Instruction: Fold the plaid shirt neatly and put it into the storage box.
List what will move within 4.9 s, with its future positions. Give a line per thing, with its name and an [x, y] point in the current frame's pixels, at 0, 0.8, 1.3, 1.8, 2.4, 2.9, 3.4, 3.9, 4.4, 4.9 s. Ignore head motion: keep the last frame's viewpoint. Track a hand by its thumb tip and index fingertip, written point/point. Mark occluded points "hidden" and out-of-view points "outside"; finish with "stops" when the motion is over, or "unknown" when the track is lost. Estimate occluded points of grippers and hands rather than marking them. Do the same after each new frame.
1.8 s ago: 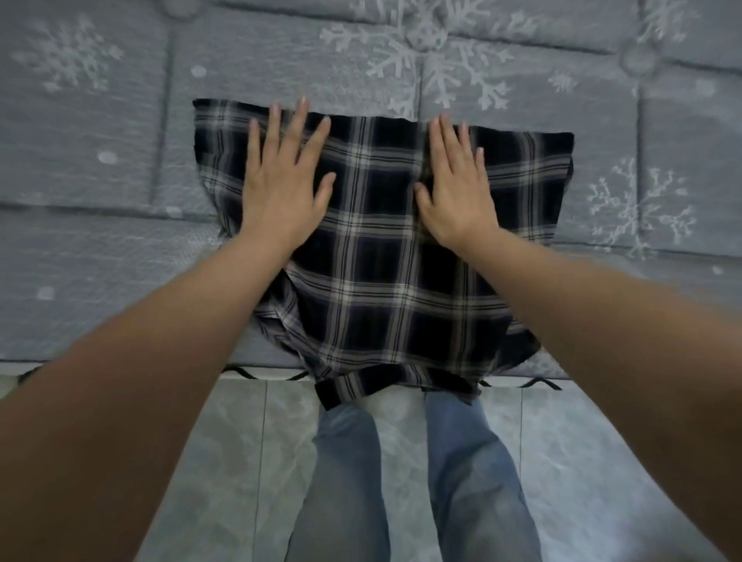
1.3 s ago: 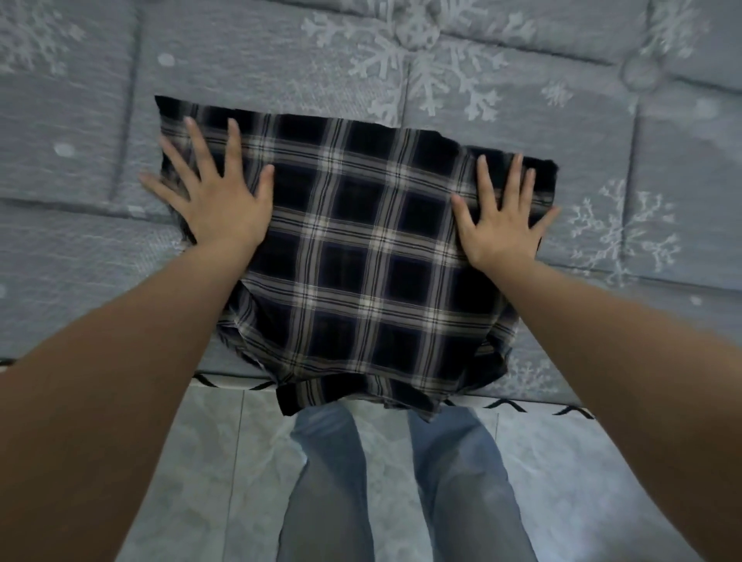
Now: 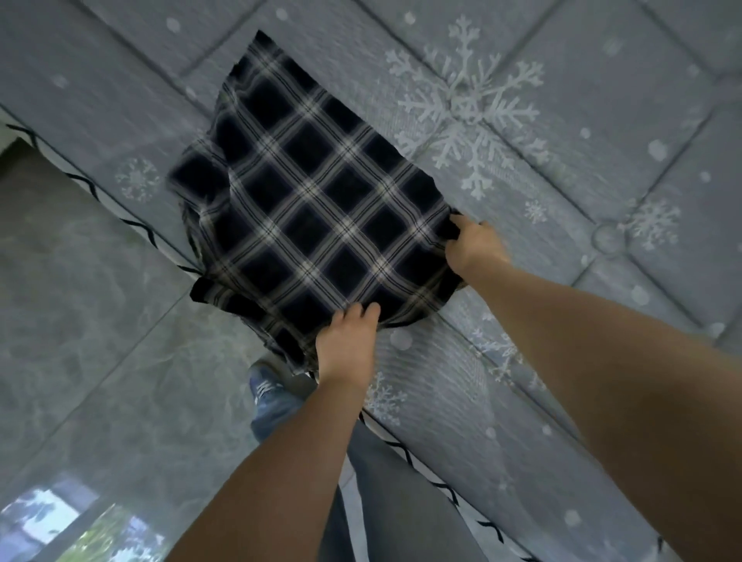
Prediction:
dark plaid shirt: [313, 209] [297, 191] [288, 194] [284, 196] [286, 200] [287, 196] [293, 195] [229, 140] outside hidden
left hand: [356, 348]/[369, 324] [252, 223]/[252, 217] [194, 191]/[197, 187] [159, 185]/[160, 181] [236, 188]/[211, 152] [198, 173]/[164, 179] [217, 185]/[211, 185] [141, 181]/[142, 175] unknown
right hand: [455, 239]/[456, 212] [357, 84]/[357, 100] [284, 66]/[272, 45] [263, 36]/[267, 28] [246, 111]/[239, 71] [251, 80]/[286, 26] [243, 80]/[269, 81] [201, 22]/[227, 31] unknown

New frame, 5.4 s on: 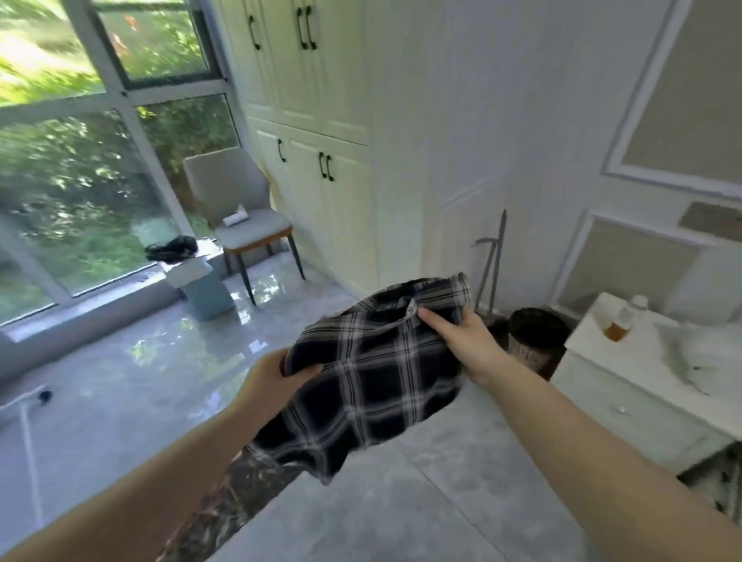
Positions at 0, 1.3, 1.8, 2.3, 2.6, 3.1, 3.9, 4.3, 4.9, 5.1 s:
dark plaid shirt: [369, 373] outside outside outside outside outside outside outside outside outside
left hand: [322, 366]/[318, 357] outside outside outside outside outside outside outside outside outside
right hand: [417, 309]/[421, 306] [0, 437]/[7, 436] outside outside outside outside outside outside outside outside

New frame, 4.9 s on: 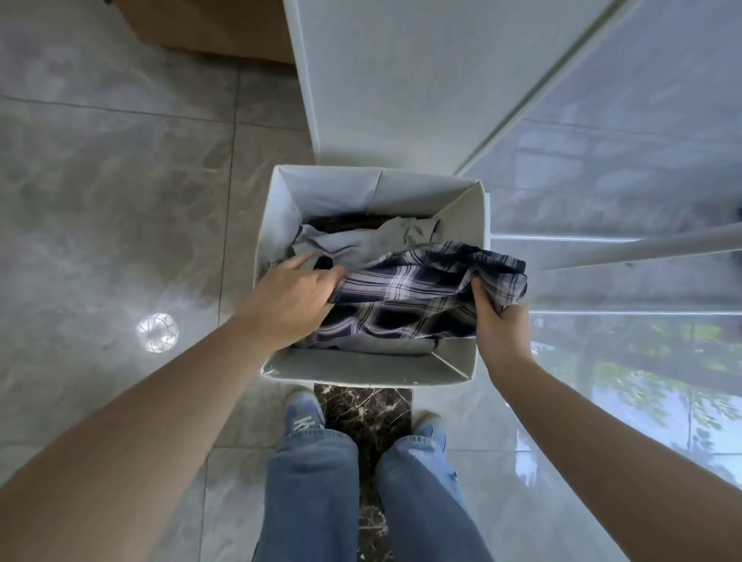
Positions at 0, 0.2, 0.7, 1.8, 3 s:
dark plaid shirt: [406, 295] [394, 317] [376, 301] [375, 274] [365, 281]
left hand: [321, 300]/[334, 281] [329, 303]/[342, 283] [337, 284]/[334, 275] [326, 281]/[346, 245] [343, 296]/[319, 263]
right hand: [474, 279]/[466, 288] [465, 292]/[464, 311] [429, 280]/[437, 285] [388, 336]/[392, 280] [375, 284]/[405, 242]

